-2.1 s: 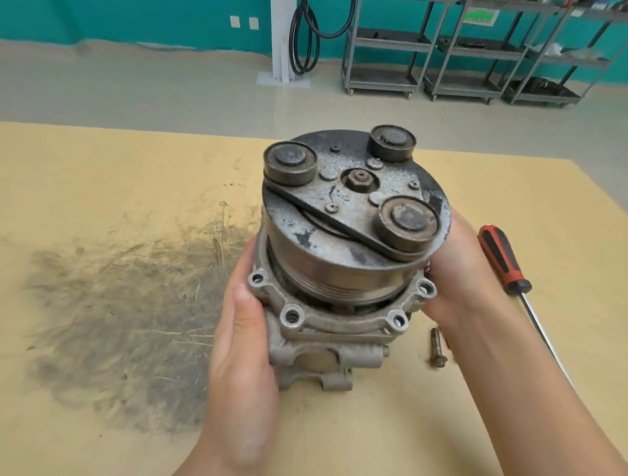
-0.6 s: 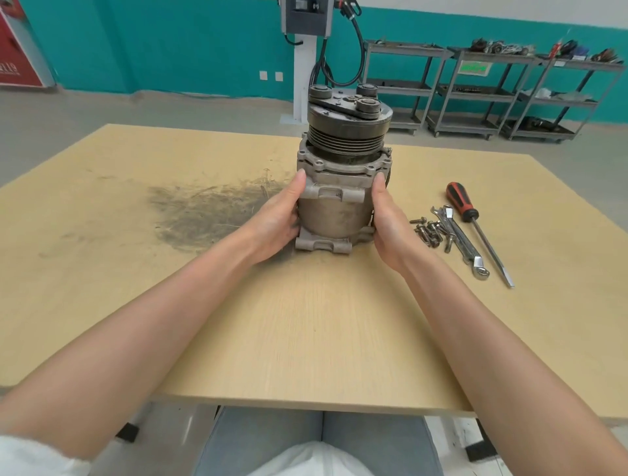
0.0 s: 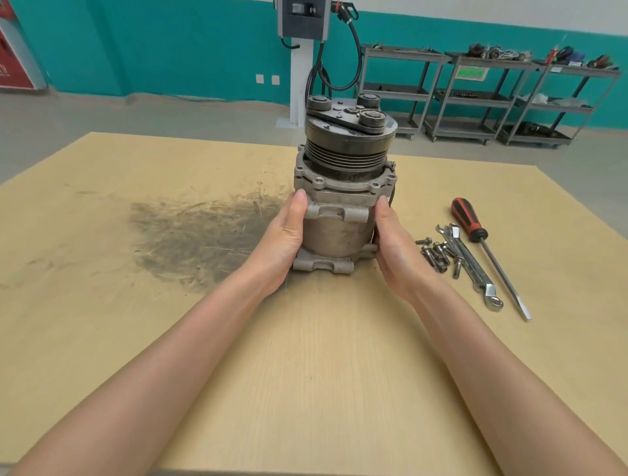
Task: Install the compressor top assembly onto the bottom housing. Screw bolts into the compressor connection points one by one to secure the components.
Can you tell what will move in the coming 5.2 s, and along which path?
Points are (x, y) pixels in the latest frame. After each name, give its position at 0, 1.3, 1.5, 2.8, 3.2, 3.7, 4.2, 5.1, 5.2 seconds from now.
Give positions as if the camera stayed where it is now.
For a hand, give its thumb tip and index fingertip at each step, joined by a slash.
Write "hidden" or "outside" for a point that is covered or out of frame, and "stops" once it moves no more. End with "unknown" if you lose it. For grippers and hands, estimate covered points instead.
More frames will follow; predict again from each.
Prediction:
short steel flange bolt: hidden (413, 247) (410, 214) (423, 235) (429, 210) (394, 163) (381, 174) (377, 181) (377, 181)
left hand: (310, 182)/(311, 194) (335, 227)/(310, 198) (333, 224)/(305, 195) (333, 223)/(309, 199) (338, 221)/(306, 197) stops
right hand: (377, 195)/(368, 198) (411, 236)/(420, 242) (415, 215)/(414, 210) (423, 237)/(421, 235) (432, 214)/(428, 211) (396, 158)/(394, 148) (382, 171)/(381, 162) (371, 178)/(379, 172) (364, 178)/(381, 172)

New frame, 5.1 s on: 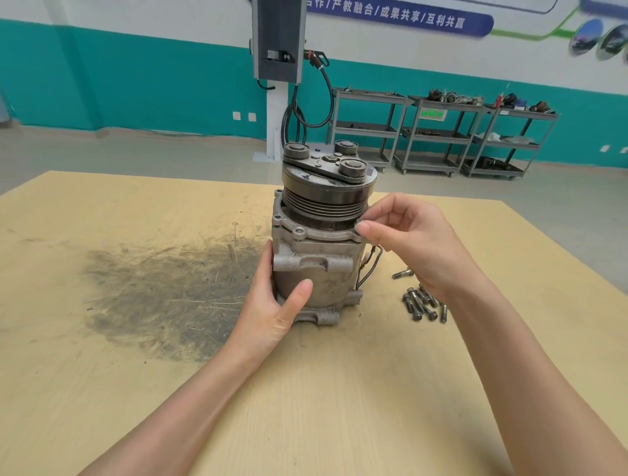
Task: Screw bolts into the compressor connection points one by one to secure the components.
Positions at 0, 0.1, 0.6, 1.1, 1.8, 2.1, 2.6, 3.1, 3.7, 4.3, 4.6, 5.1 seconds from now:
left hand: (321, 276)/(285, 235) (321, 276)/(285, 234) (323, 278)/(285, 233) (323, 277)/(290, 233) (322, 278)/(273, 235) (318, 278)/(272, 232) (322, 281)/(288, 234) (322, 272)/(282, 232) (324, 273)/(283, 230) (322, 274)/(283, 236) stops

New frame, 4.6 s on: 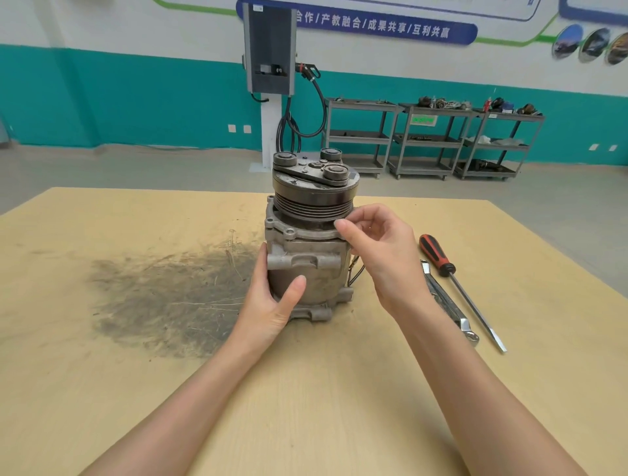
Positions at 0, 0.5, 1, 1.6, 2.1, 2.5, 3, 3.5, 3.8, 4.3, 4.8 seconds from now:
right hand: (336, 221)/(344, 218) (333, 220)/(340, 219) (338, 221)/(345, 220) (347, 220)/(344, 216) (350, 222)/(342, 218) (338, 221)/(344, 220) (340, 219)/(345, 217) (337, 220)/(342, 220) (345, 223)/(338, 219) (341, 221)/(340, 219) (340, 221)/(340, 219)

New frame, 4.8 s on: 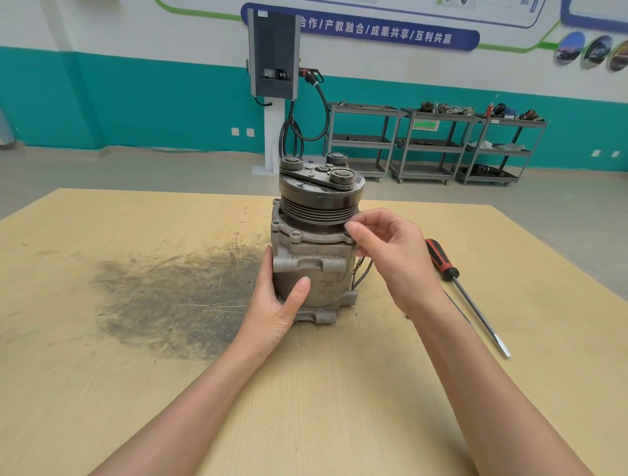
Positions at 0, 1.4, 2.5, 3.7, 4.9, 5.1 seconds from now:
short steel flange bolt: hidden hidden hidden (376, 215) (363, 220) (363, 220)
right hand: (346, 225)/(347, 222) (367, 215)/(366, 218) (416, 279)/(421, 282) (372, 211)/(375, 202) (356, 222)/(367, 216) (363, 212)/(361, 209)

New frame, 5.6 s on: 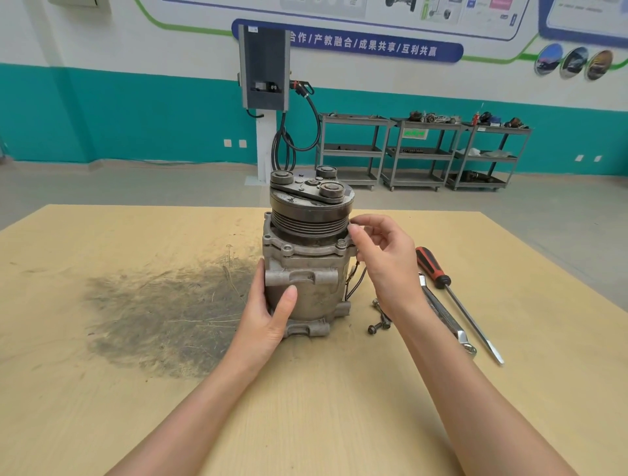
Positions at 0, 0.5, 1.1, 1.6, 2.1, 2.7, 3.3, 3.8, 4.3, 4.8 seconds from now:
left hand: (298, 286)/(273, 253) (297, 285)/(274, 253) (298, 286)/(273, 256) (298, 286)/(275, 256) (298, 286)/(275, 255) (298, 285)/(273, 255) (297, 285)/(274, 254) (297, 286)/(277, 253) (298, 285)/(272, 254) (293, 268)/(238, 230)
right hand: (352, 225)/(352, 219) (357, 222)/(355, 220) (354, 223)/(355, 227) (350, 225)/(354, 229) (353, 220)/(357, 223) (350, 221)/(357, 226) (348, 223)/(356, 235) (355, 224)/(357, 231) (374, 199)/(346, 200) (373, 200)/(334, 213)

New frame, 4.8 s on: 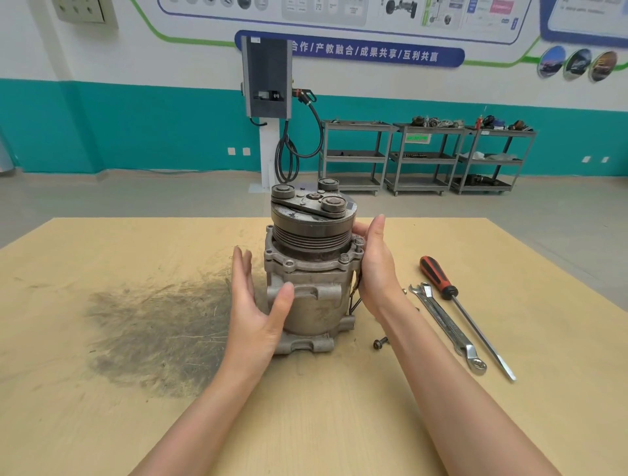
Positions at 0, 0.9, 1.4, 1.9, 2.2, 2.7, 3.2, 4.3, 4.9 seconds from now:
left hand: (296, 284)/(240, 244) (301, 256)/(262, 226) stops
right hand: (376, 212)/(337, 224) (376, 216)/(348, 220) (355, 240)/(349, 227) (352, 237)/(353, 240) (359, 236)/(358, 227) (361, 238)/(358, 232) (356, 237)/(361, 253) (360, 241)/(353, 242) (354, 242)/(359, 249)

